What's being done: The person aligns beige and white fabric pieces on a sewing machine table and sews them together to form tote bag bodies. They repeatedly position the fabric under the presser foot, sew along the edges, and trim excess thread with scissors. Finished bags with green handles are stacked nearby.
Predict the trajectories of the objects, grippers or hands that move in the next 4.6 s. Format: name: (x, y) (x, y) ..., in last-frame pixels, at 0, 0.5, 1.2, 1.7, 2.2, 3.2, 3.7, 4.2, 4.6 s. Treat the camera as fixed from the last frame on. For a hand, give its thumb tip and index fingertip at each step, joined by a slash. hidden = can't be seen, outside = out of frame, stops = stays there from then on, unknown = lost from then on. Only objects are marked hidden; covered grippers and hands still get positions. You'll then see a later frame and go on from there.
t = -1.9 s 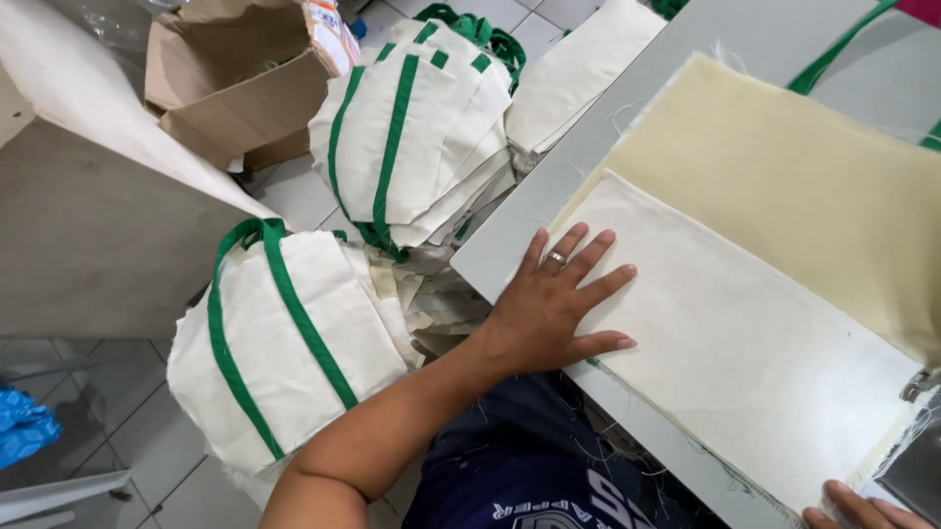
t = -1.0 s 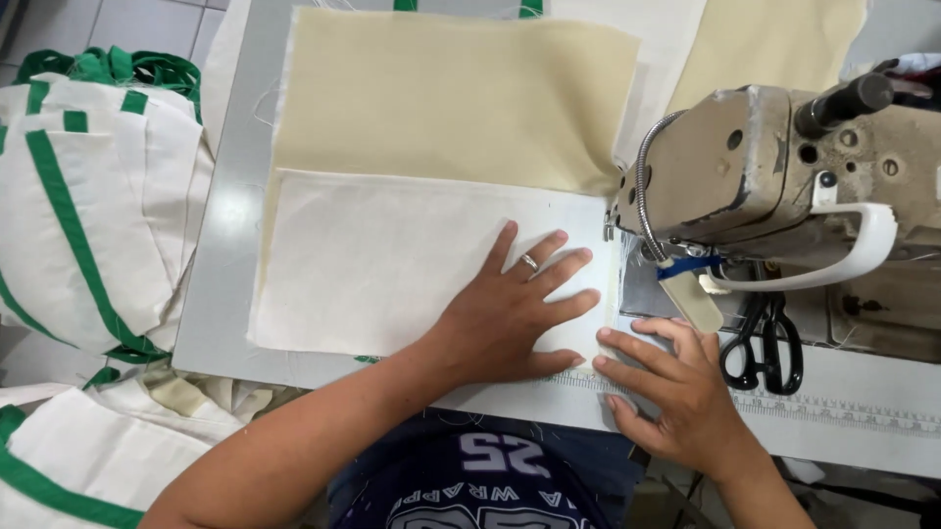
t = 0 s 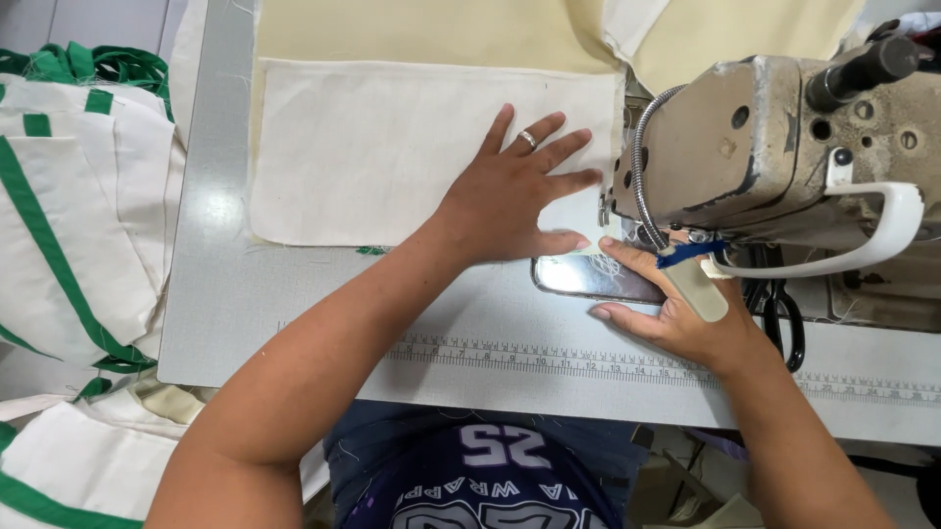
beige and white tote bag body with green handles: (438, 88) (436, 64) (409, 54) (410, 317) (428, 340) (428, 340) (428, 340) (428, 340) (446, 333)
beige and white tote bag body with green handles: (706, 29) (706, 29) (706, 29) (706, 29) (415, 33) outside (173, 391) outside (89, 512)
black scissors: (779, 312) (779, 312) (779, 312) (771, 338) (627, 373) hidden hidden hidden (799, 338)
left hand: (584, 245)/(597, 177) (586, 215)/(597, 148) (532, 181)/(505, 82) (529, 395)/(464, 315) (402, 152)/(420, 102) outside unknown
right hand: (601, 312)/(605, 241) (667, 340)/(684, 263) (836, 356)/(833, 341) (778, 360)/(795, 340) (662, 415)/(673, 389) unknown

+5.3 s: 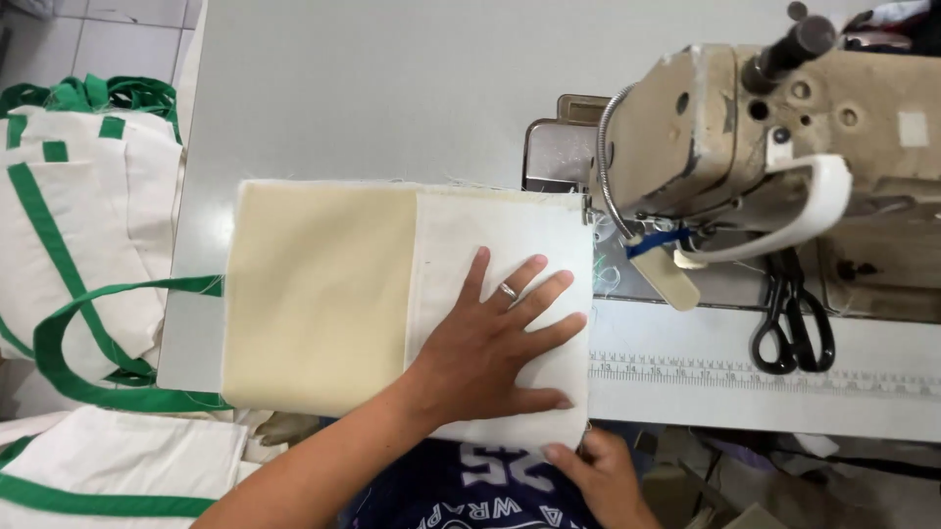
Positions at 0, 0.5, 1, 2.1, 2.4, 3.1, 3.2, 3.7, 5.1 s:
beige and white tote bag body with green handles: (412, 309) (411, 276) (410, 256) (420, 198) (425, 191) (428, 179) (423, 176) (424, 136) (388, 297)
left hand: (566, 406)/(578, 324) (566, 331)/(584, 244) (555, 382)/(562, 325) (556, 337)/(576, 247) (490, 322)/(498, 273) (544, 349)/(562, 284) (544, 349)/(562, 281) (557, 265)/(574, 198) (375, 278)/(348, 192)
right hand: (550, 445)/(546, 434) (556, 443)/(559, 442) (547, 442)/(546, 459) (615, 382)/(603, 353) (610, 377)/(574, 359) (609, 374)/(574, 360) (612, 373)/(575, 357) (633, 281)/(588, 267) (550, 391)/(557, 372)

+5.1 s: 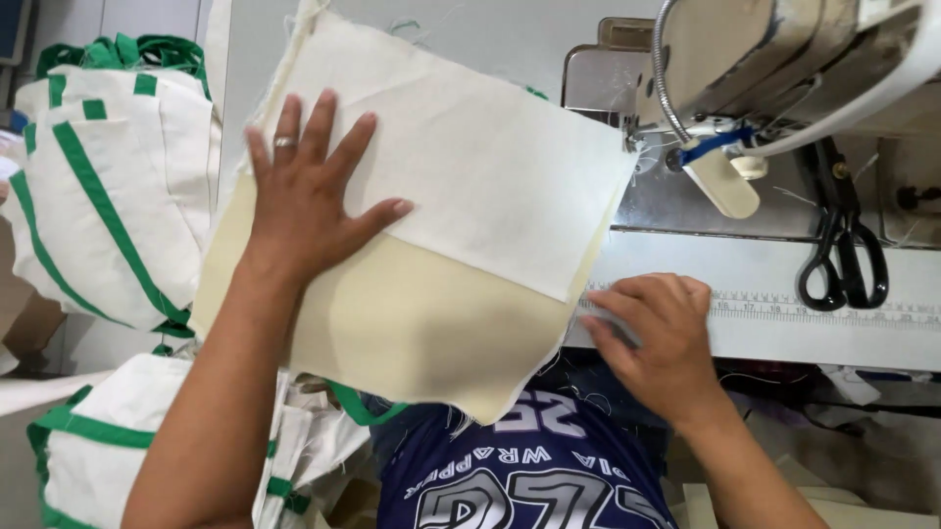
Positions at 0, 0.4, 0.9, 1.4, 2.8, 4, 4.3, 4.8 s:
beige and white tote bag body with green handles: (419, 232) (428, 260) (444, 262) (453, 201) (460, 144) (457, 135) (445, 140) (451, 84)
left hand: (407, 208)/(378, 121) (416, 246)/(368, 153) (438, 272)/(370, 176) (449, 195)/(376, 105) (497, 269)/(494, 156) (397, 241)/(367, 163) (565, 294)/(562, 211) (562, 242)/(568, 151)
right hand: (582, 319)/(590, 299) (586, 302)/(587, 304) (615, 314)/(610, 301) (640, 227)/(636, 208) (613, 320)/(610, 296) (617, 324)/(609, 306) (620, 332)/(619, 303) (624, 292)/(624, 249)

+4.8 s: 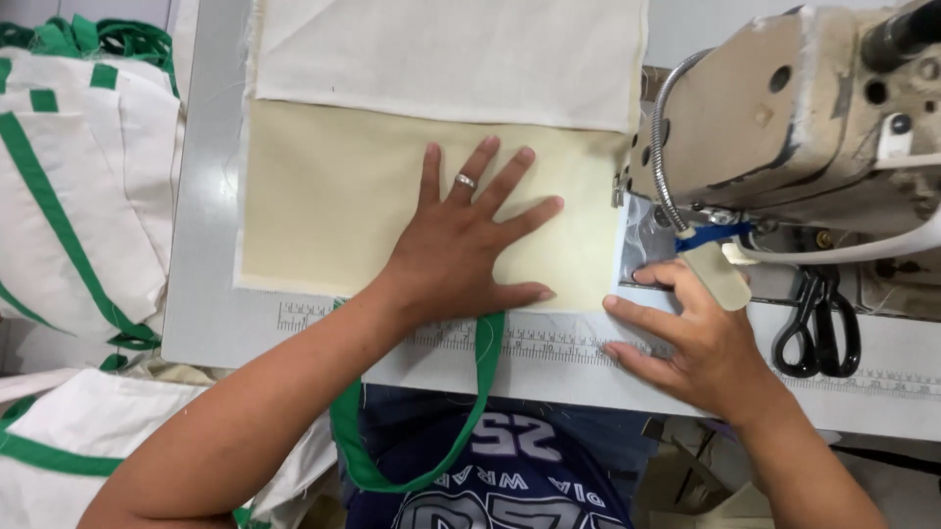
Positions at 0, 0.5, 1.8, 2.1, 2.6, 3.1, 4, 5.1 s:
beige and white tote bag body with green handles: (438, 125) (421, 68) (363, 164) (365, 182) (386, 214) (375, 223) (416, 324) (440, 238)
left hand: (546, 298)/(558, 204) (559, 205)/(562, 112) (526, 297)/(494, 196) (410, 339)/(424, 351) (445, 353)/(468, 343) (434, 386)/(443, 379) (579, 376)/(593, 288) (575, 419)/(602, 346)
right hand: (607, 352)/(609, 309) (619, 318)/(635, 241) unknown

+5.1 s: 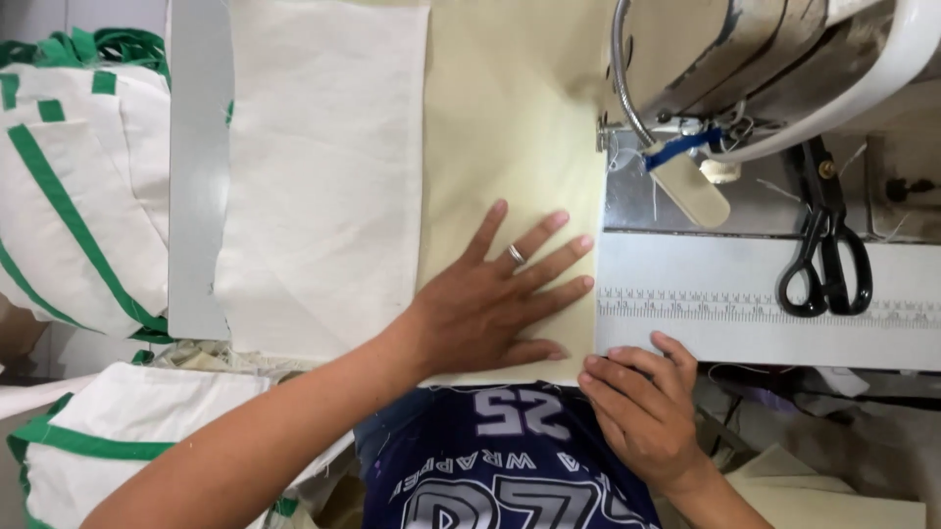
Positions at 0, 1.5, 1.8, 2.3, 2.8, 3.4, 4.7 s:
beige and white tote bag body with green handles: (419, 184) (411, 57) (411, 39) (397, 47) (370, 240) (391, 248) (416, 172)
left hand: (568, 354)/(591, 279) (585, 146)/(587, 41) (584, 145)/(586, 39) (586, 148)/(571, 46) (559, 265)/(575, 171) (588, 241)/(582, 149) (588, 283)/(588, 196)
right hand: (586, 378)/(580, 377) (599, 232)/(623, 172) (603, 228)/(628, 186) (605, 227)/(628, 190) (586, 236)/(601, 164) (591, 222)/(602, 164) (590, 263)/(604, 185)

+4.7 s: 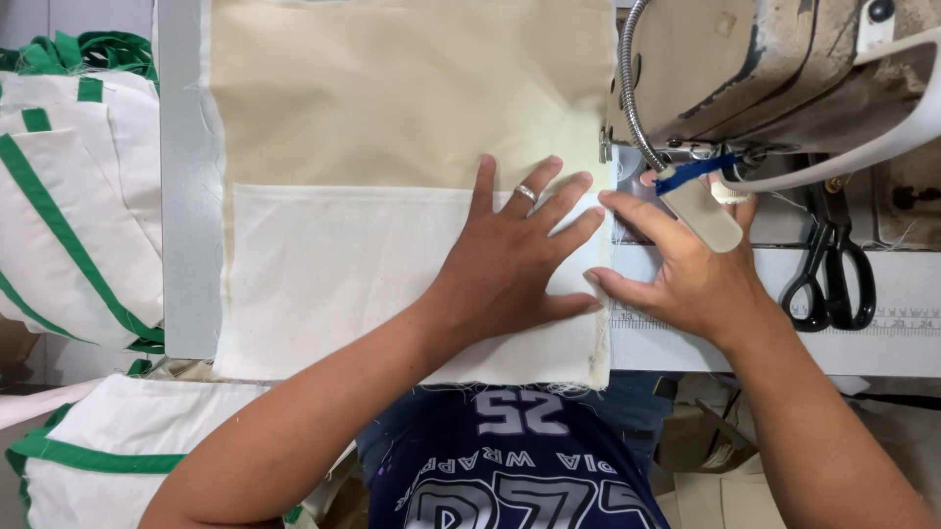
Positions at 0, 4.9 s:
beige and white tote bag body with green handles: (416, 191) (329, 174)
left hand: (592, 301)/(592, 216) (102, 303)/outside
right hand: (594, 280)/(607, 202) (636, 219)/(662, 169)

